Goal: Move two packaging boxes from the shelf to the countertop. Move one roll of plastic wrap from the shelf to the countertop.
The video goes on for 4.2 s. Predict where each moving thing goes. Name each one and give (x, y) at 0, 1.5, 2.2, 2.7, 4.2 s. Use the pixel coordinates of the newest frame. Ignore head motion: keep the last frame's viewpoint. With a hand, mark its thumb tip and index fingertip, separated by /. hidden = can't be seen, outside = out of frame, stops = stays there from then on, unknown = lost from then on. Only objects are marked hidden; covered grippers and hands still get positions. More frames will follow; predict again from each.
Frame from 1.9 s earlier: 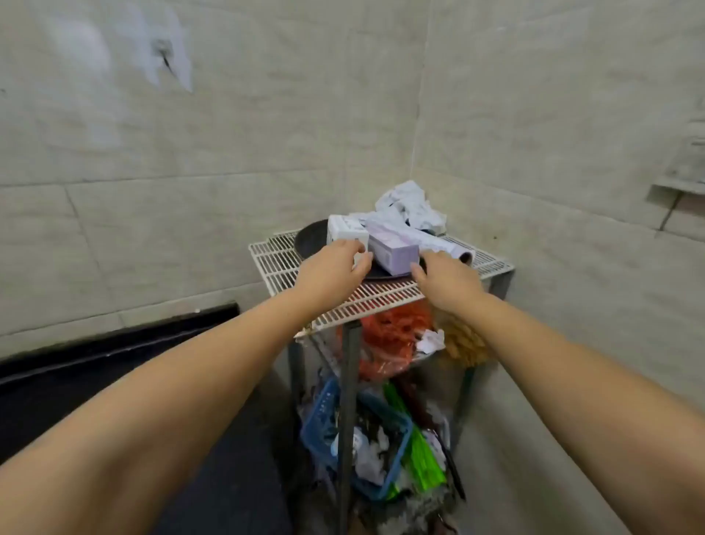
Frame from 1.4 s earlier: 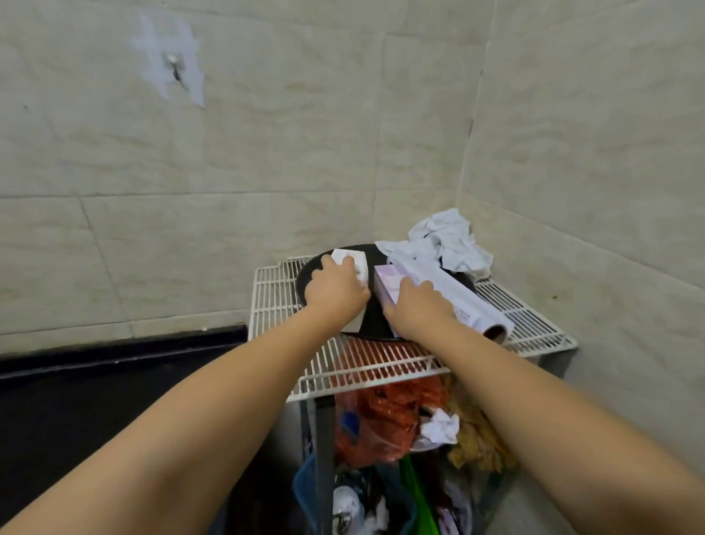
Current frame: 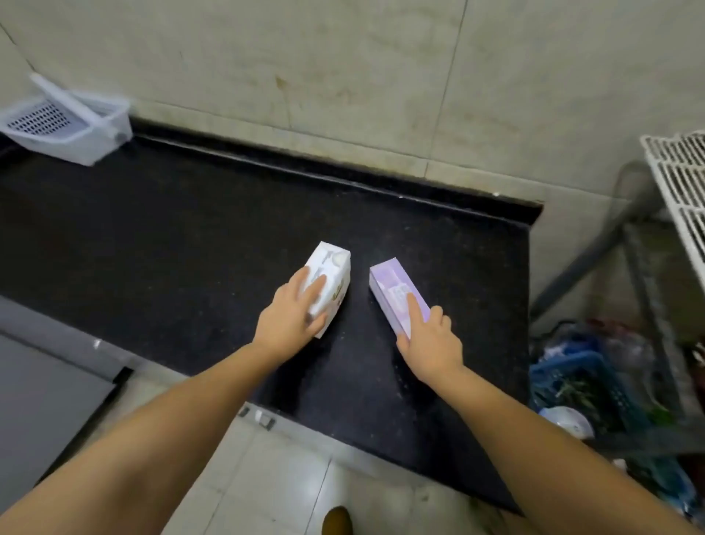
purple packaging box: (399, 296) (453, 330) (453, 330) (416, 316) outside
thick plastic wrap roll: hidden outside outside (529, 248) (15, 330)
printed paper wrapper: hidden outside outside (530, 243) outside
left hand: (327, 312)/(321, 280) outside (704, 178)/(656, 187) (432, 287)/(402, 270) outside
right hand: (399, 330)/(413, 291) outside outside (491, 251)/(511, 241) (43, 326)/(107, 285)

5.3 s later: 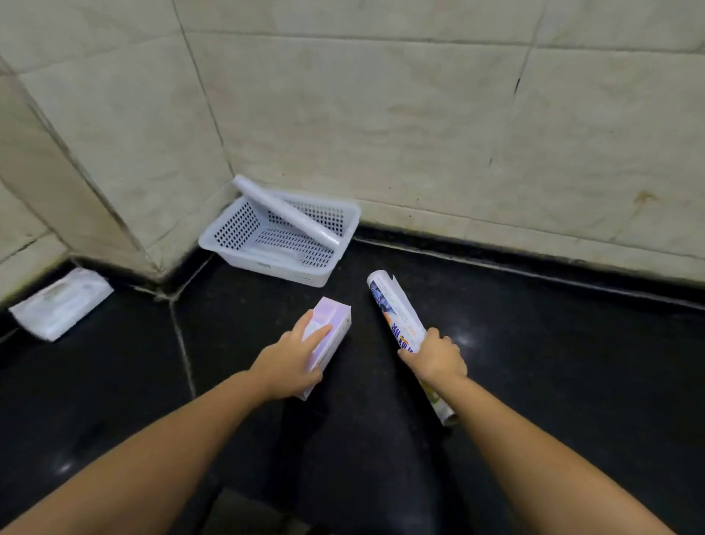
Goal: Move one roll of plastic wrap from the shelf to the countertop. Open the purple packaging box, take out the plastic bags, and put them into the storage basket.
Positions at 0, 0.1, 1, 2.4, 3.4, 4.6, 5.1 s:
purple packaging box: (324, 338) (320, 340) (311, 309) (309, 287) (315, 263) (307, 275) (293, 265)
thick plastic wrap roll: (411, 344) (408, 351) (410, 369) stops
printed paper wrapper: (409, 338) (407, 344) (417, 370) stops
left hand: (321, 369)/(330, 321) (312, 371)/(328, 326) (304, 338)/(305, 290) (355, 309)/(355, 256) (341, 292)/(329, 234) (320, 308)/(341, 263) (308, 292)/(325, 249)
right hand: (398, 350)/(428, 340) (392, 354)/(423, 345) (323, 302)/(343, 269) (366, 280)/(347, 271) (359, 253)/(361, 237) (356, 284)/(351, 295) (364, 275)/(387, 248)

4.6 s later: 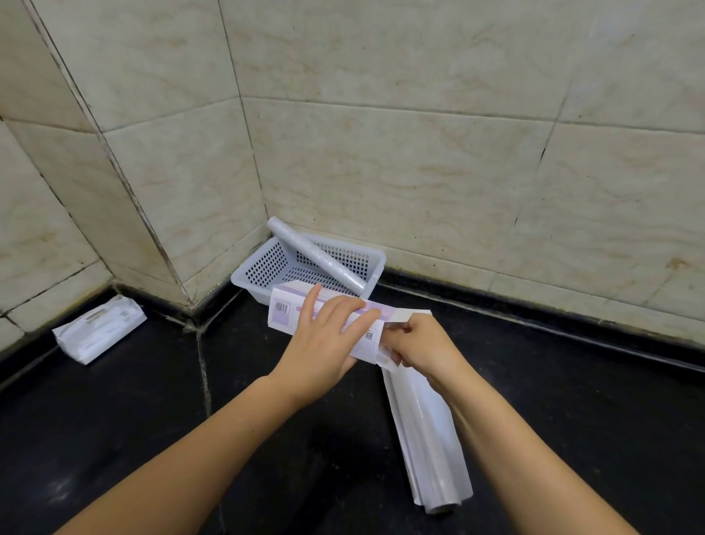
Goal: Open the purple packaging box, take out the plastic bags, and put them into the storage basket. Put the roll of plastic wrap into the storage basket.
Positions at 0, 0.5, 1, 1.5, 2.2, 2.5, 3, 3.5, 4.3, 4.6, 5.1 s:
purple packaging box: (336, 322) (324, 311) (319, 310) (278, 344) (291, 395) stops
thick plastic wrap roll: (423, 432) (423, 432) (423, 432) (423, 432) (423, 432) (423, 432) (423, 432) (425, 405) (306, 239) (310, 267) (315, 270)
printed paper wrapper: (431, 432) (431, 432) (431, 432) (431, 432) (431, 432) (431, 432) (431, 432) (405, 428) (380, 381) stops
bundle of clear plastic bags: hidden (393, 326) (380, 338) (373, 342) (295, 266) (285, 291) stops
left hand: (346, 354)/(369, 312) (335, 338)/(355, 298) (343, 331)/(365, 296) (315, 355)/(316, 318) (284, 321)/(283, 288) (278, 331)/(282, 292) (342, 327)/(348, 318) (368, 369)/(366, 378) (301, 302)/(293, 307) (302, 302)/(294, 309) (331, 289)/(327, 293)
right hand: (383, 334)/(377, 345) (391, 325)/(414, 300) (379, 354)/(367, 309) (407, 361)/(372, 340) (318, 279)/(305, 255) (301, 307)/(295, 288) (396, 307)/(389, 309) (409, 394)/(432, 372) (309, 250)/(312, 220) (308, 273)/(307, 249) (376, 265)/(382, 248)

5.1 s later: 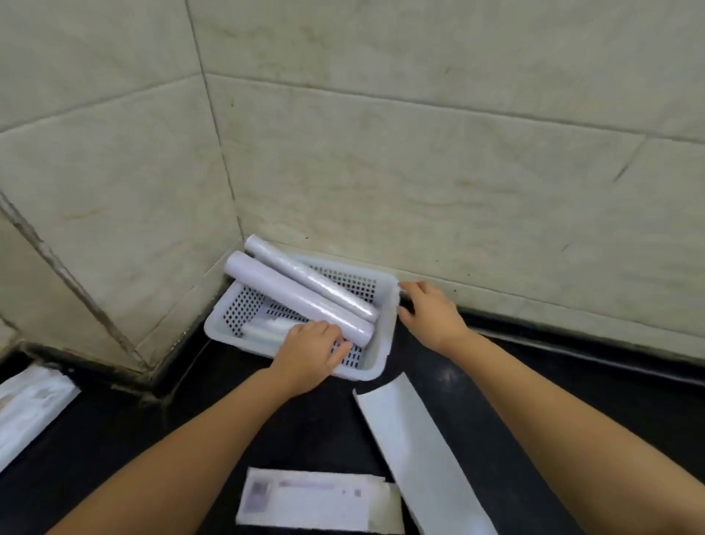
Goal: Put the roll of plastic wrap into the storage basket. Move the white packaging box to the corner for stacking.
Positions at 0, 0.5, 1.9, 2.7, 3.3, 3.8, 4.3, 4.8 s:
white packaging box: hidden outside outside (39, 461) (68, 450) (6, 407) (24, 414) (24, 414)
soft white tissue pack: (31, 410) (31, 410) (31, 410) (31, 410) (11, 395) outside (5, 371) outside
left hand: (347, 342)/(338, 343) outside/(671, 501) outside outside outside outside outside (60, 416)/(58, 387)
right hand: (399, 306)/(402, 280) outside (510, 494)/(526, 404) (87, 465)/(46, 437) (107, 464)/(52, 456) (31, 404)/outside (45, 380)/(17, 348) (148, 375)/(133, 354)

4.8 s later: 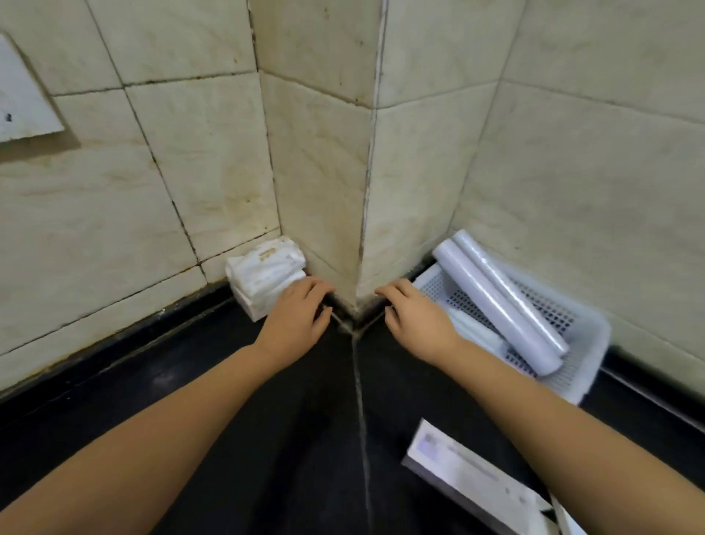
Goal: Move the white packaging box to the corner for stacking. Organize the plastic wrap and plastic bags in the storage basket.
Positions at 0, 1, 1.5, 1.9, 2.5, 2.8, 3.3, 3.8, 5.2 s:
thick plastic wrap roll: (496, 308) (496, 308) (496, 308) (496, 308) (496, 308) (496, 308) (474, 305) (533, 246) (519, 292)
bundle of clear plastic bags: (476, 333) (466, 326) (461, 331) (494, 345) (473, 325) (479, 336) (481, 341) (480, 332) (480, 332)
thin plastic wrap roll: (510, 292) (510, 292) (510, 292) (510, 292) (510, 292) (510, 292) (510, 292) (504, 287) (497, 300)
left hand: (330, 307)/(333, 288) (449, 308)/(458, 309) (454, 304)/(466, 310) (462, 323)/(466, 324) (454, 326)/(450, 330) (455, 318)/(461, 317) (452, 325)/(471, 319) (490, 289)/(521, 272) (478, 519)/(501, 465)
right hand: (385, 306)/(376, 287) (485, 343)/(477, 342) (466, 342)/(470, 336) (521, 346)/(509, 336) (486, 329)/(476, 328) (494, 359)/(484, 348) (506, 321)/(514, 299) (554, 284)/(568, 259) outside

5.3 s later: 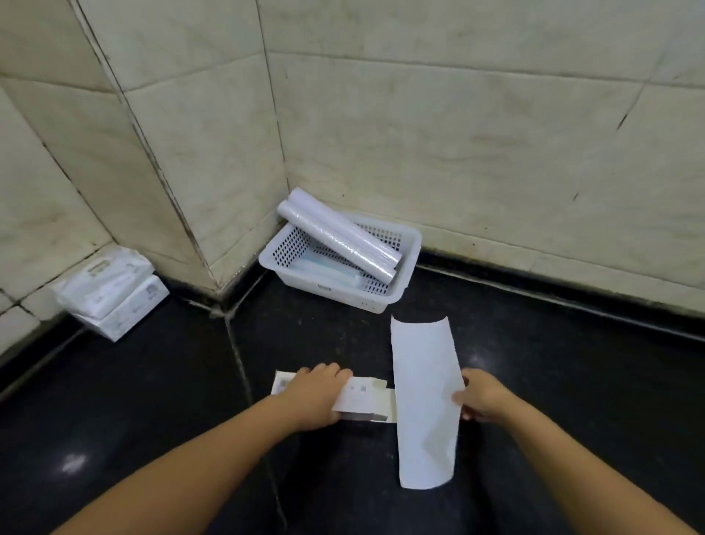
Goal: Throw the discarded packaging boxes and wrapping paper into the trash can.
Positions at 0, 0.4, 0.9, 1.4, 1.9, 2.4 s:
purple packaging box: (336, 396) (353, 404) outside hidden hidden hidden
printed paper wrapper: (425, 399) (504, 444) hidden hidden hidden hidden
left hand: (343, 411)/(349, 375) (369, 399)/(355, 369) outside unknown
right hand: (459, 398)/(453, 395) (575, 428)/(536, 394) unknown

